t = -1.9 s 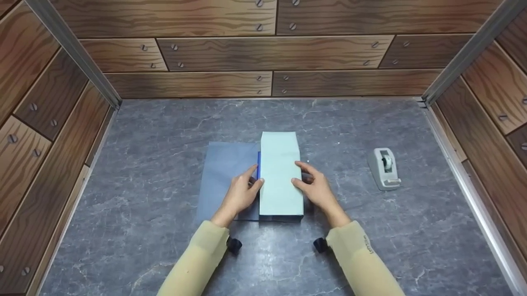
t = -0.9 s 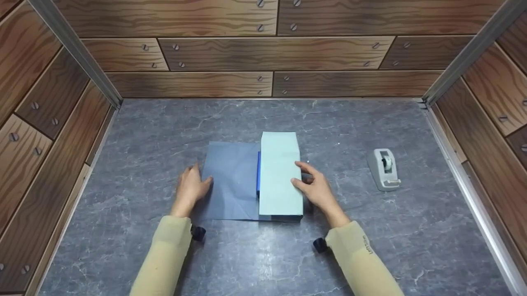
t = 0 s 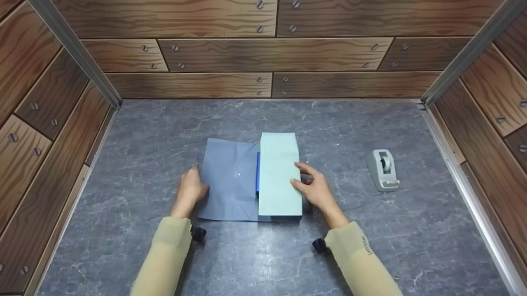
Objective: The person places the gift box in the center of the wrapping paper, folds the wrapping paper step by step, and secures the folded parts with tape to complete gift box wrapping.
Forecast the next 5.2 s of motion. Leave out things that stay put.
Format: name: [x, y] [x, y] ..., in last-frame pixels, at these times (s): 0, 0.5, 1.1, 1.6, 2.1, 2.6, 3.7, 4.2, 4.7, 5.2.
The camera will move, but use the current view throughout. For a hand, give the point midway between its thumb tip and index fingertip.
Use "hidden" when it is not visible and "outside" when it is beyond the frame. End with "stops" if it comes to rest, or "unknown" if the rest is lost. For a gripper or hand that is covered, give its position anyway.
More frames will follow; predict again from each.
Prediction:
light blue wrapping paper: [263, 178] [263, 177] [265, 176] [272, 176] [276, 174] stops
left hand: [211, 178] [219, 173] [230, 172] [255, 169] [273, 170] [279, 170] [282, 174] [270, 169] [276, 174] [277, 177]

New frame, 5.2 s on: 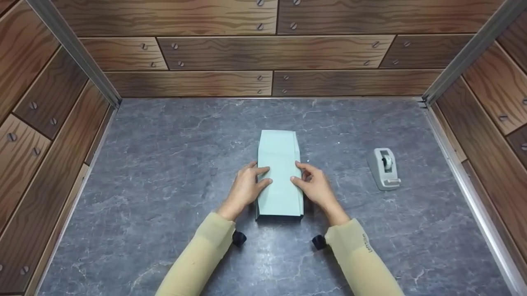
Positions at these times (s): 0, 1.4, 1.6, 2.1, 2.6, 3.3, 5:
right hand: [300, 173] [298, 173] [299, 173] [299, 173] [299, 173] [322, 173] [399, 177]

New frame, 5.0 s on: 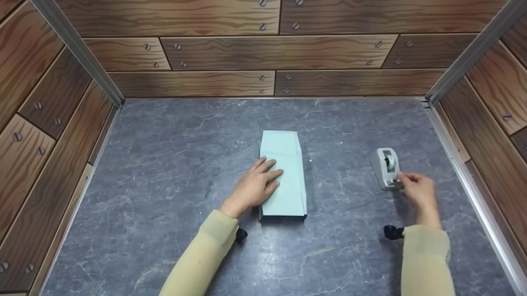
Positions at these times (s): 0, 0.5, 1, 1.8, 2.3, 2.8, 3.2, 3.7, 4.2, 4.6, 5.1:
piece of clear tape: hidden hidden hidden [393, 173] [393, 174] [395, 178] [396, 181] [397, 183] stops

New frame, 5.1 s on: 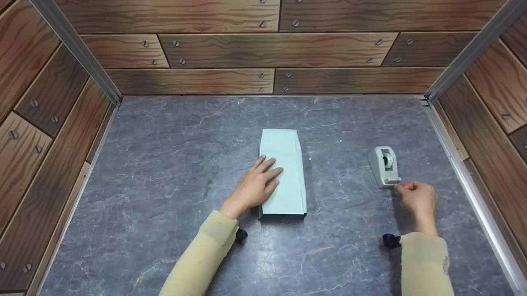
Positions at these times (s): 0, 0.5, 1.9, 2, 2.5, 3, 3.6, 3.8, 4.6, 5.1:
piece of clear tape: [396, 185] [399, 187] [323, 173] [318, 173] [302, 171] stops
right hand: [403, 191] [405, 192] [331, 177] [326, 177] [310, 175] [307, 170] [305, 173] [306, 173] [311, 174] [312, 176]

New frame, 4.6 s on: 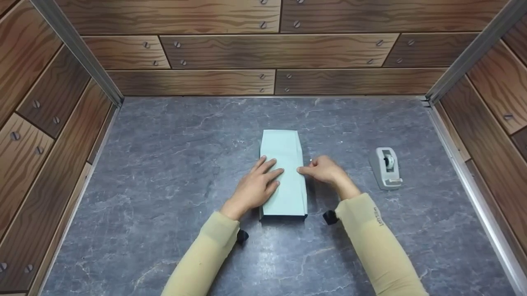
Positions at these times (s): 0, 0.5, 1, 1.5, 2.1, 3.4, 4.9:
light blue wrapping paper: [283, 172] [283, 172] [283, 172] [283, 172] [282, 172] [281, 158] [280, 155]
right hand: [312, 175] [313, 177] [313, 176] [310, 190] [304, 182] [304, 172] [300, 167]

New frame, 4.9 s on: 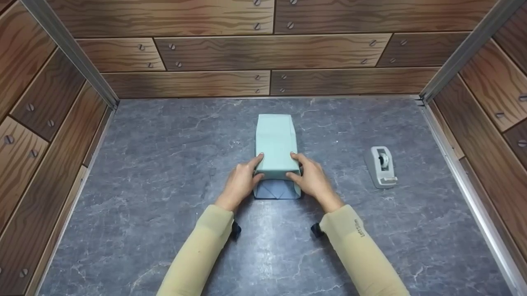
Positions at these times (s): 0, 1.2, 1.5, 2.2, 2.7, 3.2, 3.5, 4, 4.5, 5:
right hand: [296, 167] [296, 168] [296, 167] [305, 168] [306, 175] [306, 176] [306, 176] [307, 177] stops

